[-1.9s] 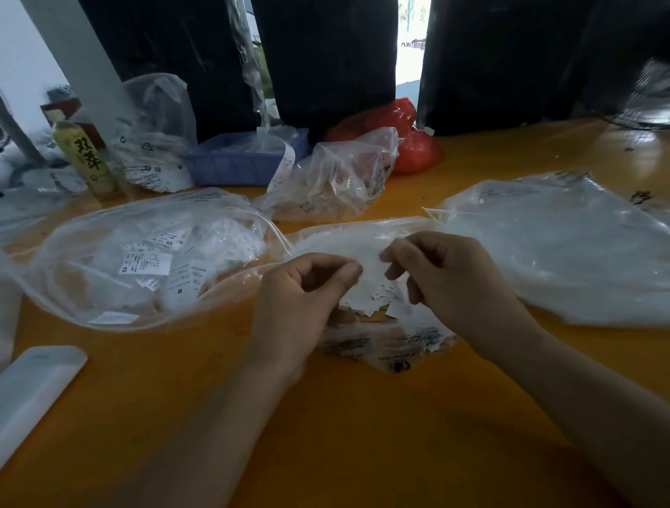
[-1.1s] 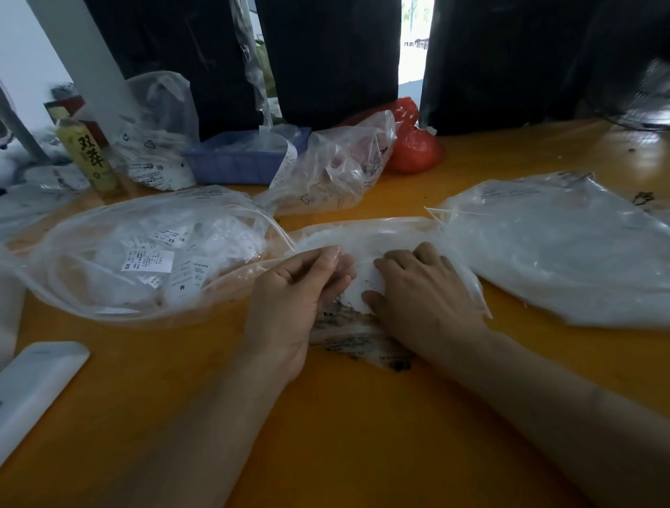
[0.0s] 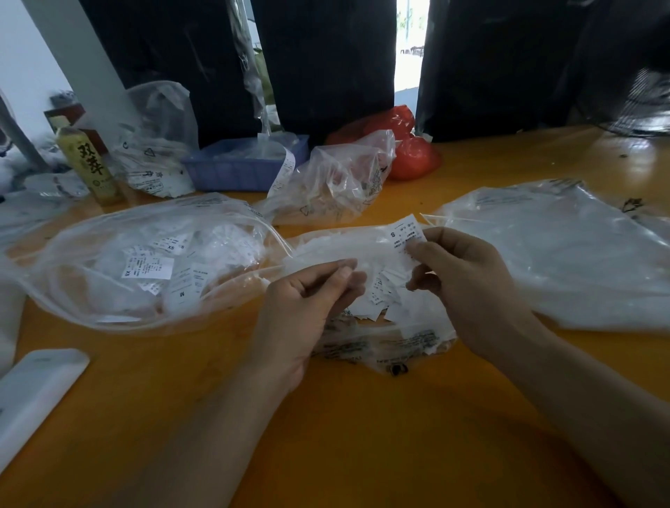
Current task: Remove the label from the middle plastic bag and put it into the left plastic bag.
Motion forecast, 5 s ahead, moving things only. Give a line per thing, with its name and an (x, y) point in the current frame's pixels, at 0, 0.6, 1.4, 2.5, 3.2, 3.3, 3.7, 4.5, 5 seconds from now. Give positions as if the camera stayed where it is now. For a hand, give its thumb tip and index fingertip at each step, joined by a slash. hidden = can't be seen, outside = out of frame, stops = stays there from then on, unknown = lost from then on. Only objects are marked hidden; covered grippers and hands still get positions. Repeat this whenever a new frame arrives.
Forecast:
small white printed label: (404, 233) (371, 265) (373, 273) (386, 257) (380, 270) (377, 271) (391, 255) (376, 271) (367, 283)
left hand: (347, 274)/(355, 262) (366, 278)/(363, 269) (355, 273)/(361, 271) (365, 285)/(362, 267) (351, 273)/(359, 269) (349, 272)/(359, 269) (349, 277)/(355, 264) (352, 275)/(361, 257) (354, 275)/(362, 259)
right hand: (411, 242)/(401, 248) (393, 258)/(386, 249) (395, 259)/(382, 254) (400, 244)/(405, 226) (395, 259)/(396, 241) (395, 258)/(396, 241) (406, 239)/(416, 211) (393, 260)/(394, 236) (386, 265)/(380, 259)

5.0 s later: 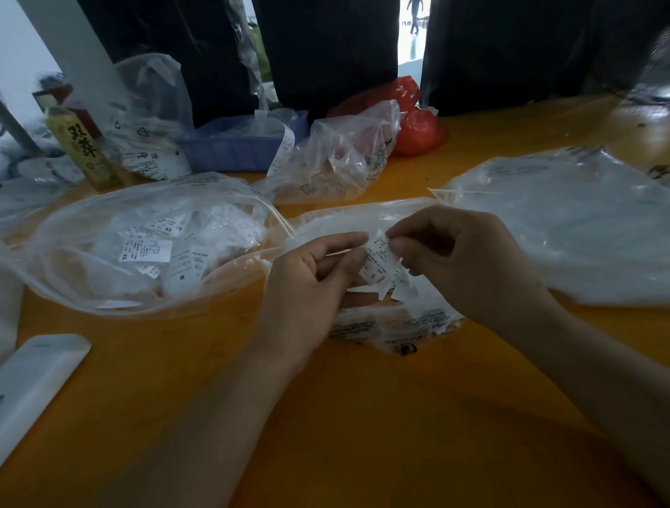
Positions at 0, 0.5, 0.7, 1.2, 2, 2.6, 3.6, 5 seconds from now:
small white printed label: (376, 259) (373, 252) (373, 262) (377, 265) hidden hidden (158, 281) (158, 281)
left hand: (360, 253)/(369, 236) (356, 251)/(363, 234) (360, 251)/(368, 236) (371, 262)/(365, 237) (187, 245)/(185, 245) (199, 234)/(171, 241) (311, 216)/(330, 220) (344, 244)/(347, 239)
right hand: (394, 242)/(388, 235) (386, 244)/(394, 228) (389, 246)/(387, 235) (387, 244)/(395, 241) (418, 218)/(423, 217) (555, 237)/(549, 240) (495, 163)/(491, 186) unknown

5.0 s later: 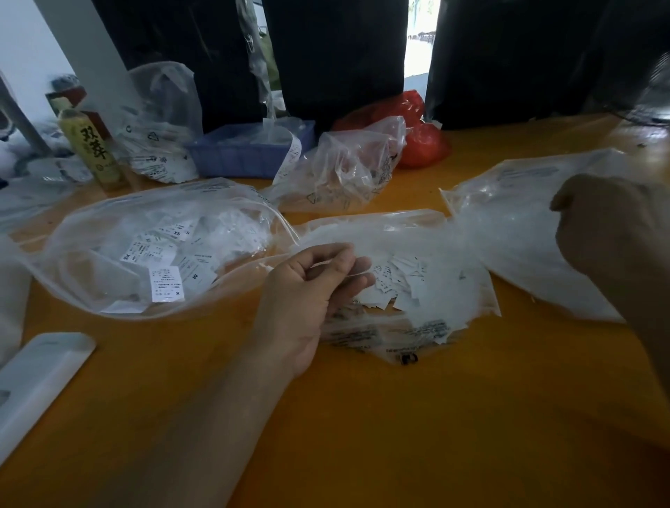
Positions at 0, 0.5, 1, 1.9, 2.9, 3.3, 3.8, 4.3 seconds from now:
small white printed label: hidden hidden hidden hidden (428, 220) (415, 227) (404, 242) (403, 242)
left hand: (349, 253)/(352, 248) (354, 259)/(354, 248) (354, 250)/(359, 243) (338, 252)/(330, 247) (350, 256)/(357, 244) (376, 264)/(372, 246) (381, 275)/(374, 251) (364, 258)/(372, 254)

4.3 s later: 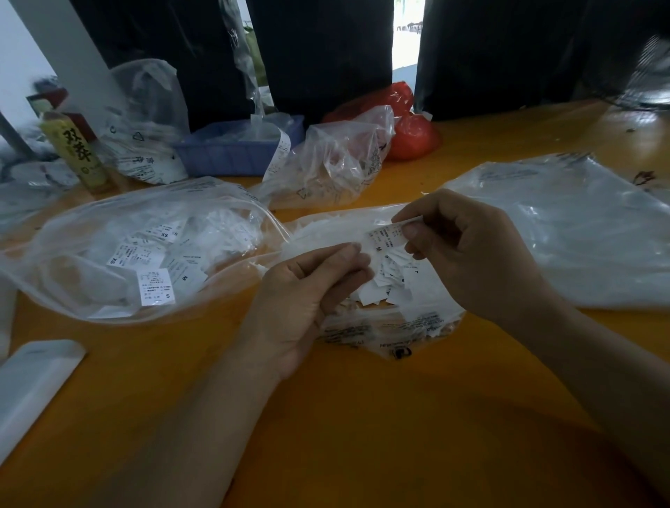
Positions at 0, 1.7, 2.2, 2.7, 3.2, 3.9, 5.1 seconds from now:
small white printed label: (388, 236) (363, 259) (248, 257) (168, 256) (169, 269) (169, 291) (169, 291)
left hand: (353, 253)/(362, 249) (357, 267)/(344, 242) unknown
right hand: (410, 224)/(398, 218) (391, 240)/(396, 233) (462, 181)/(461, 179) (556, 233)/(556, 234) (549, 224)/(546, 238) (393, 239)/(401, 244) (381, 241)/(378, 248)

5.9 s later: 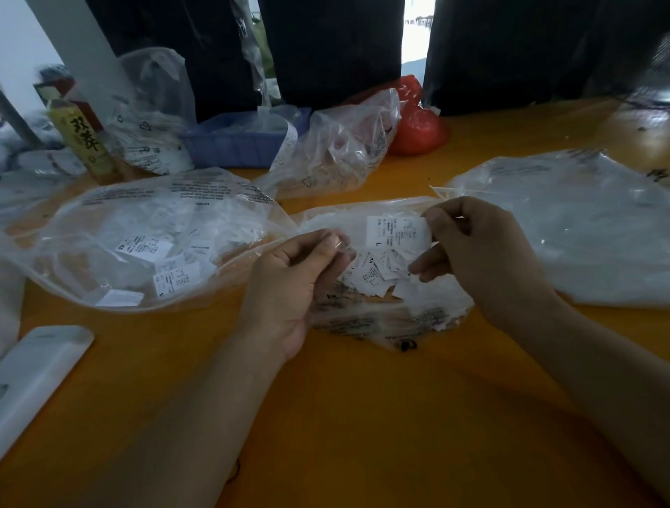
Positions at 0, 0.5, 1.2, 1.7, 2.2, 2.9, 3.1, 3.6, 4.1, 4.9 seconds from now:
small white printed label: (396, 233) (411, 243) (396, 235) (401, 232) (397, 243) (381, 254) (382, 246) (396, 226) (394, 220) (380, 253)
left hand: (336, 243)/(338, 231) (344, 242)/(347, 237) (351, 257)/(350, 241) (359, 258)/(355, 242) (375, 264)/(369, 245) (366, 259)/(362, 240) (367, 257)/(360, 239) (362, 258)/(361, 241) (366, 254)/(365, 241) (366, 259)/(360, 239)
right hand: (433, 212)/(423, 220) (437, 219)/(423, 212) (412, 234)/(406, 216) (418, 216)/(410, 213) (411, 229)/(400, 224) (394, 238)/(404, 238) (400, 228)/(409, 230) (417, 220)/(422, 212) (418, 216)/(418, 213) (393, 249)/(390, 245)

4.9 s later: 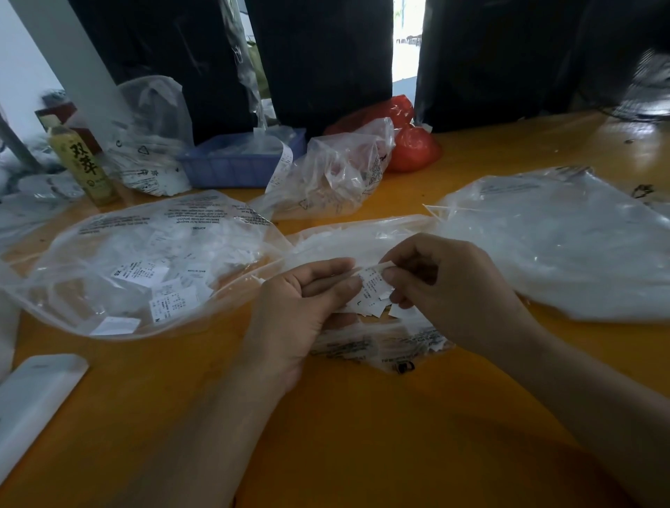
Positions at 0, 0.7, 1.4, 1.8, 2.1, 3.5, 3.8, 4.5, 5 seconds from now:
small white printed label: (372, 279) (367, 287) (252, 285) (197, 284) (160, 284) stops
left hand: (360, 281)/(354, 261) (362, 282)/(358, 262) (175, 263)/(166, 275) (202, 244)/(180, 265) (297, 234)/(314, 272) (366, 257)/(366, 256) (349, 258)/(353, 259) (349, 273)/(342, 264) (343, 266)/(345, 263)
right hand: (387, 270)/(383, 266) (375, 277)/(379, 271) (403, 264)/(402, 271) (547, 237)/(543, 239) (528, 233)/(528, 240) (378, 259)/(369, 282) (368, 273)/(374, 303) (406, 272)/(397, 265) (384, 260)/(388, 270)

